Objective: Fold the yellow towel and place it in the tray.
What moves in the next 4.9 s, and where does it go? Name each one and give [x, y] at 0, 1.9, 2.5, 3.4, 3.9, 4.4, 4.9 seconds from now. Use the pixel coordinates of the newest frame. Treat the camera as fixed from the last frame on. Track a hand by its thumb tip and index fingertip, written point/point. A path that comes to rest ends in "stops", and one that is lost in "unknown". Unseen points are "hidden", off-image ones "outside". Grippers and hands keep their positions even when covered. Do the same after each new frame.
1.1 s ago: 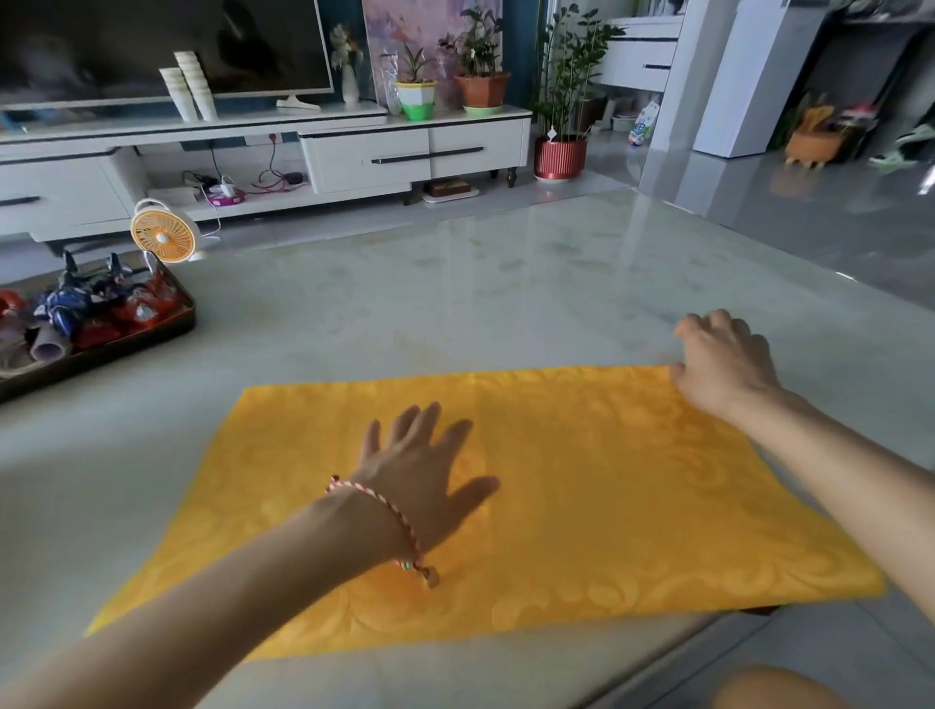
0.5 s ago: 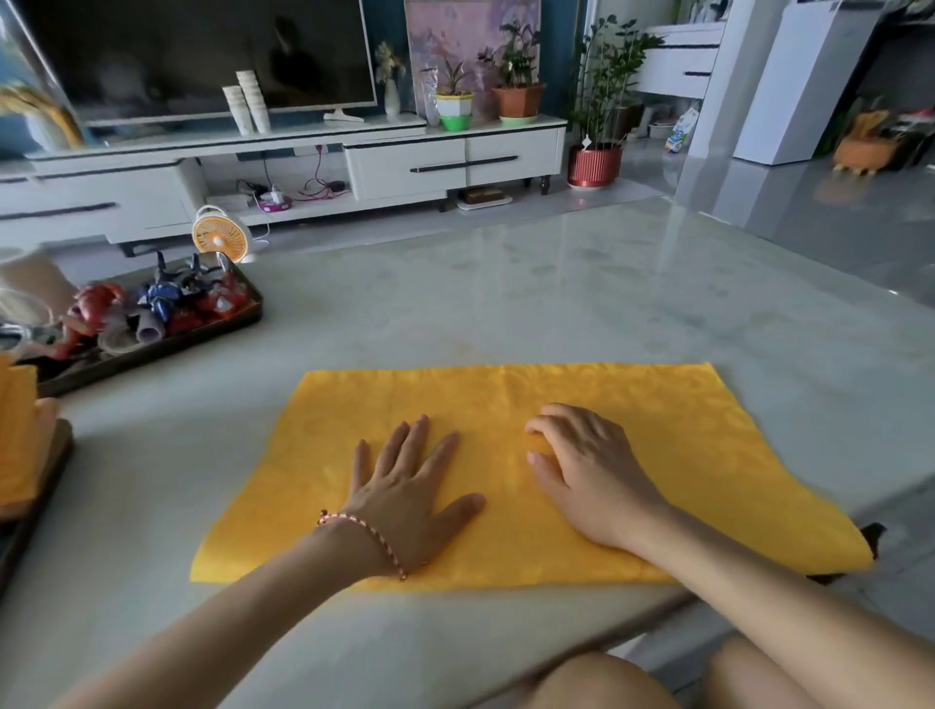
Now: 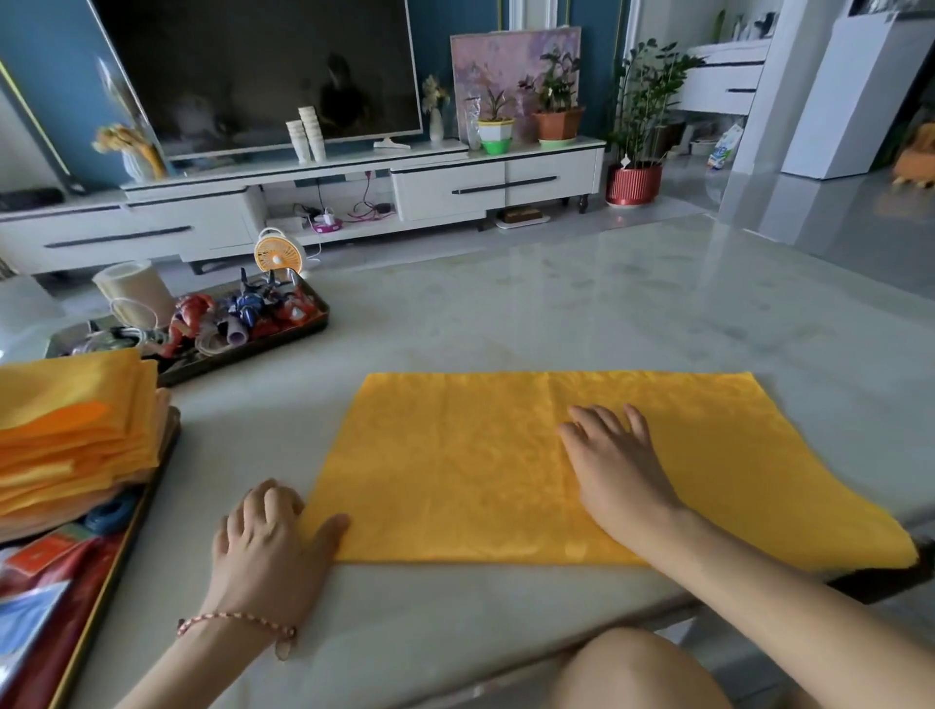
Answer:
yellow towel: [562, 468] [509, 434] [573, 410] [606, 422] [623, 428] [631, 411] [608, 473]
left hand: [342, 509]/[303, 505] [334, 470]/[341, 460] [532, 379]/[541, 416] [593, 473]/[592, 412] [596, 520]/[558, 427] [551, 453]/[567, 423] [526, 527]/[503, 514]
right hand: [574, 449]/[551, 422] [620, 442]/[636, 398] [669, 393]/[657, 383] [707, 418]/[738, 437] [743, 439]/[726, 400] [651, 477]/[619, 451] [708, 493]/[691, 459]

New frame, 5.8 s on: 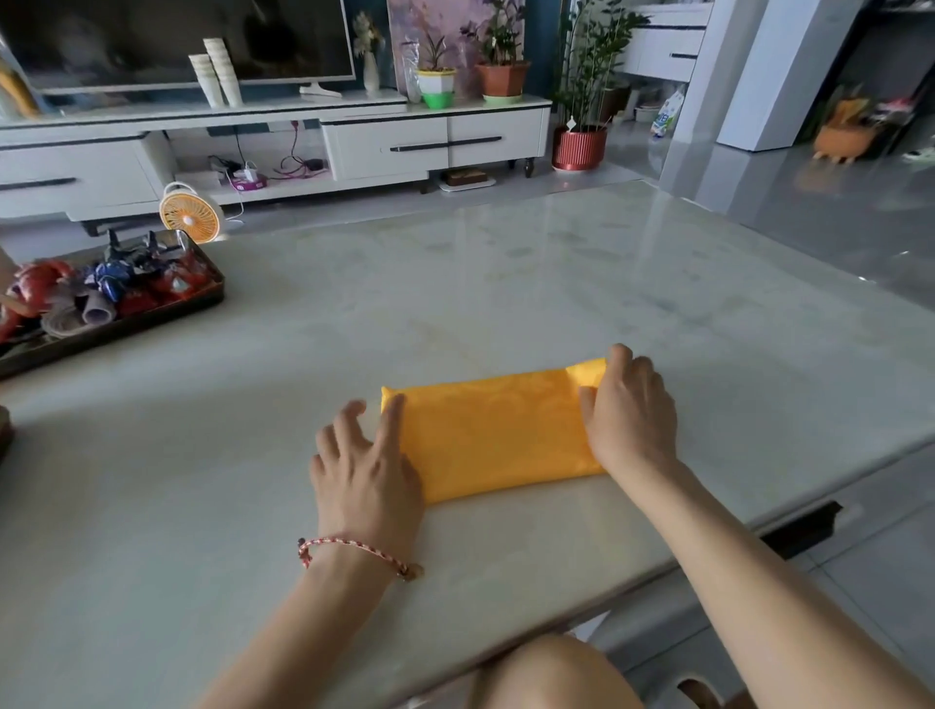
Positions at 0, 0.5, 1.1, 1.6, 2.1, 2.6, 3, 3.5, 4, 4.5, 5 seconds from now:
yellow towel: [497, 433] [532, 422] [466, 436] [421, 455] [417, 445] [398, 479] [192, 461] outside outside outside outside
left hand: [390, 453]/[390, 383] [403, 450]/[420, 387] [421, 428]/[403, 432] [387, 416]/[393, 423] [332, 387]/[372, 444] [358, 452]/[355, 415] [98, 573]/[24, 406] outside outside outside outside
right hand: [596, 382]/[618, 356] [453, 434]/[462, 383] [478, 406]/[474, 315] [431, 362]/[416, 369] [438, 377]/[419, 376] [429, 386]/[423, 411] [199, 510]/[235, 377] outside outside outside outside

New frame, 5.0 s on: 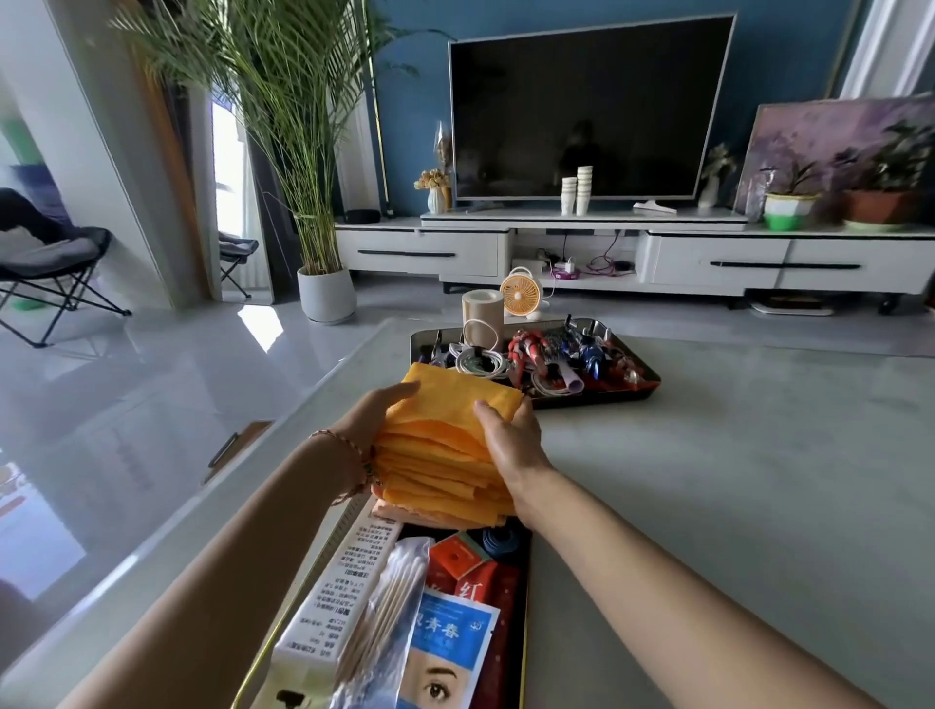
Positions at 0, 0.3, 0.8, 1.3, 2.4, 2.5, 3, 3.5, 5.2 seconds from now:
yellow towel: [453, 405] [455, 407] [355, 366] stops
tray with folded towels and packets: [424, 556] [424, 556] [424, 556] [423, 560] [373, 520] [376, 510] [385, 512] [379, 512] hidden
tray with toys, cables and paper roll: [530, 365] [530, 365] [530, 365] [530, 365] [530, 365] [530, 365] [535, 365] [541, 372] [760, 497]
left hand: [428, 390]/[422, 426] [430, 407]/[405, 418] [319, 545]/[325, 511] [296, 571]/[314, 523] [260, 574]/[266, 583] [273, 564]/[280, 579] [287, 534]/[296, 550] [278, 538]/[288, 553] unknown
right hand: [475, 398]/[510, 390] [472, 425]/[525, 395] [534, 491]/[530, 490] [489, 580]/[507, 537] [444, 453]/[444, 462] [453, 441]/[453, 445] [493, 405]/[491, 395] [519, 401]/[509, 403] [829, 594]/[806, 591]

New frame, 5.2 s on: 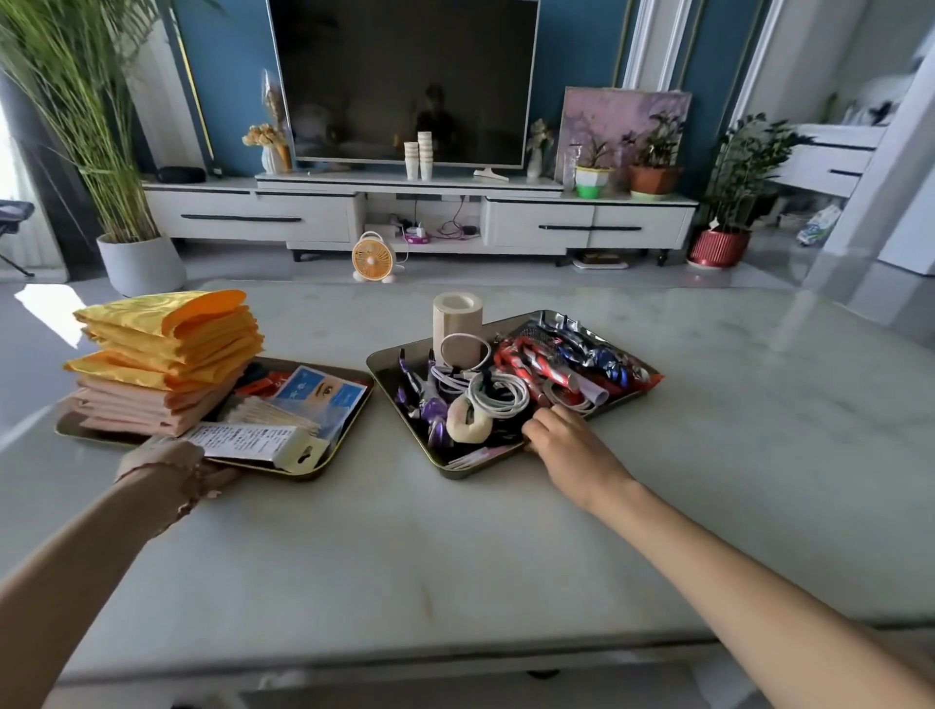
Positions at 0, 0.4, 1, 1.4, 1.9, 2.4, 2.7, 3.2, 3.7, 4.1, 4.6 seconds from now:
tray with folded towels and packets: hidden hidden [218, 386] [226, 355] [244, 319] [243, 301] [244, 300] [245, 301] [249, 303] [246, 305] [247, 294]
tray with toys, cables and paper roll: [514, 387] [522, 396] [585, 427] stops
right hand: [536, 434]/[527, 437] [546, 465]/[529, 468] [275, 408]/[316, 422] [313, 428]/[299, 406] [311, 338]/[306, 332] [310, 311]/[309, 310] [328, 301]/[335, 290] [322, 303]/[331, 296] [327, 305]/[333, 297] [323, 317]/[327, 306] [309, 364]/[317, 348]

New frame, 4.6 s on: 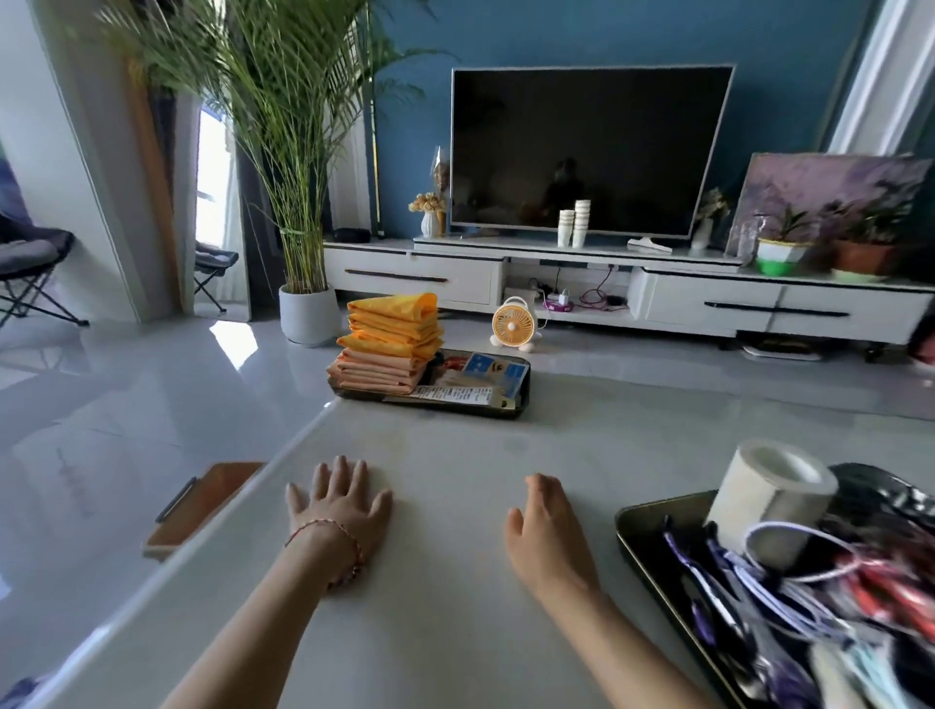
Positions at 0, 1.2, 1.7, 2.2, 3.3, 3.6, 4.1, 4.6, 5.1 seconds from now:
tray with toys, cables and paper roll: [811, 592] outside outside [675, 646] [418, 500] [420, 488] [418, 486] [413, 481] [409, 478]
left hand: [385, 486]/[359, 455] outside outside [399, 610]/[396, 670] [192, 510]/[200, 522] [193, 500]/[201, 507] [193, 487]/[205, 499] [191, 481]/[211, 499] [187, 481]/[205, 501]
right hand: [516, 498]/[524, 470] outside outside outside [580, 523]/[600, 507] [571, 498]/[591, 491] [565, 490]/[580, 483] [552, 494]/[559, 490] [558, 492]/[571, 479]

